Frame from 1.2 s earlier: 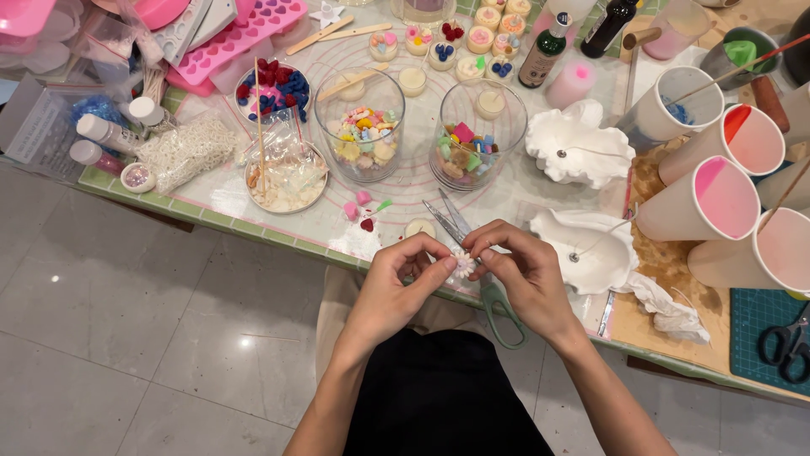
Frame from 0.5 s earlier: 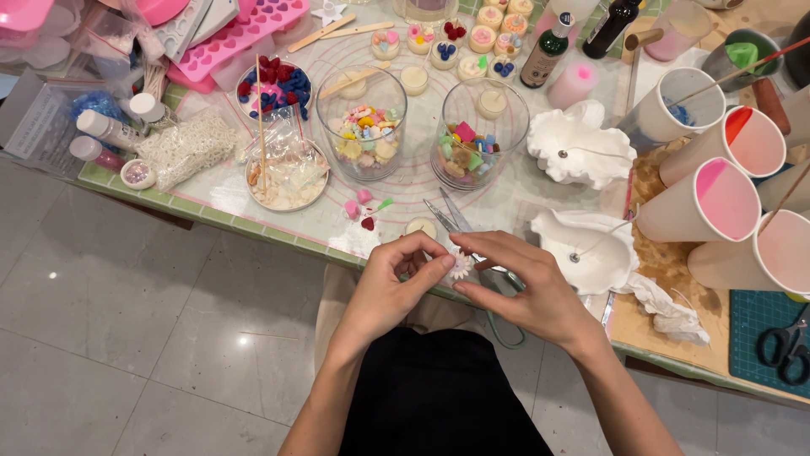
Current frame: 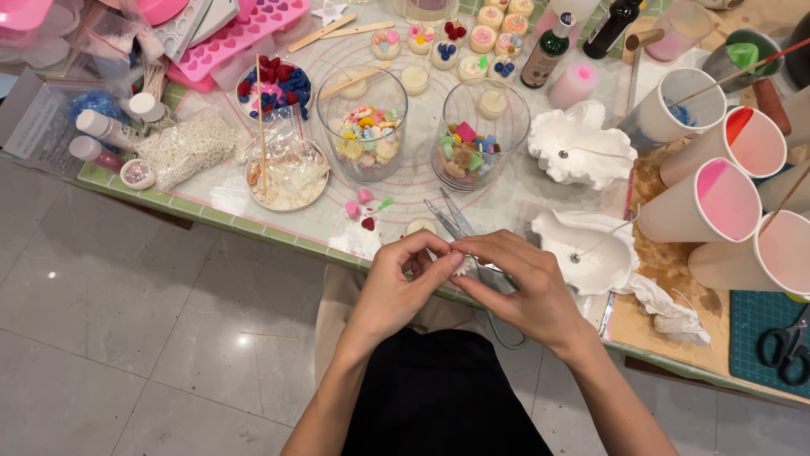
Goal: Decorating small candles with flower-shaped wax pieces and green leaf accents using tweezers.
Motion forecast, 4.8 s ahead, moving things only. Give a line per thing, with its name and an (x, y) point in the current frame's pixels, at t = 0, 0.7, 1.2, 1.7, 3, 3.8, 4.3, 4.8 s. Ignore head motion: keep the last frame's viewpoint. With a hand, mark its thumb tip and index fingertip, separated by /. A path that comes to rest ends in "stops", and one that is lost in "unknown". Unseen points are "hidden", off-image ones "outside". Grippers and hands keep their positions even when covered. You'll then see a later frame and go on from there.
white daisy-shaped wax flower: (461, 265) (463, 250) (426, 225) (426, 228) stops
left hand: (457, 260)/(456, 261) (386, 239)/(389, 244) (416, 234)/(414, 219) (416, 237)/(415, 225) (420, 240)/(417, 228) (420, 241)/(417, 229) (405, 225)/(408, 218) (422, 224)/(418, 231)
right hand: (460, 281)/(459, 242) (462, 267)/(463, 233) (428, 243)/(427, 208) (428, 245)/(427, 212) stops

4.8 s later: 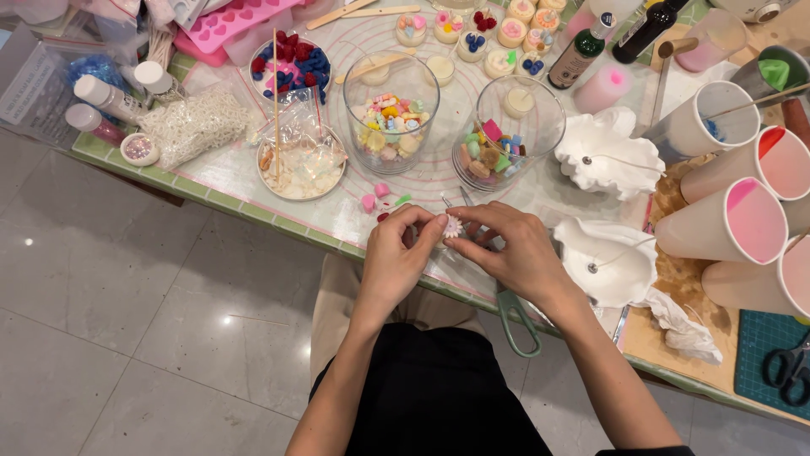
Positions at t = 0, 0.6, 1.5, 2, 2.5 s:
right hand: (453, 245)/(455, 211) (454, 244)/(454, 206) (462, 224)/(449, 223) stops

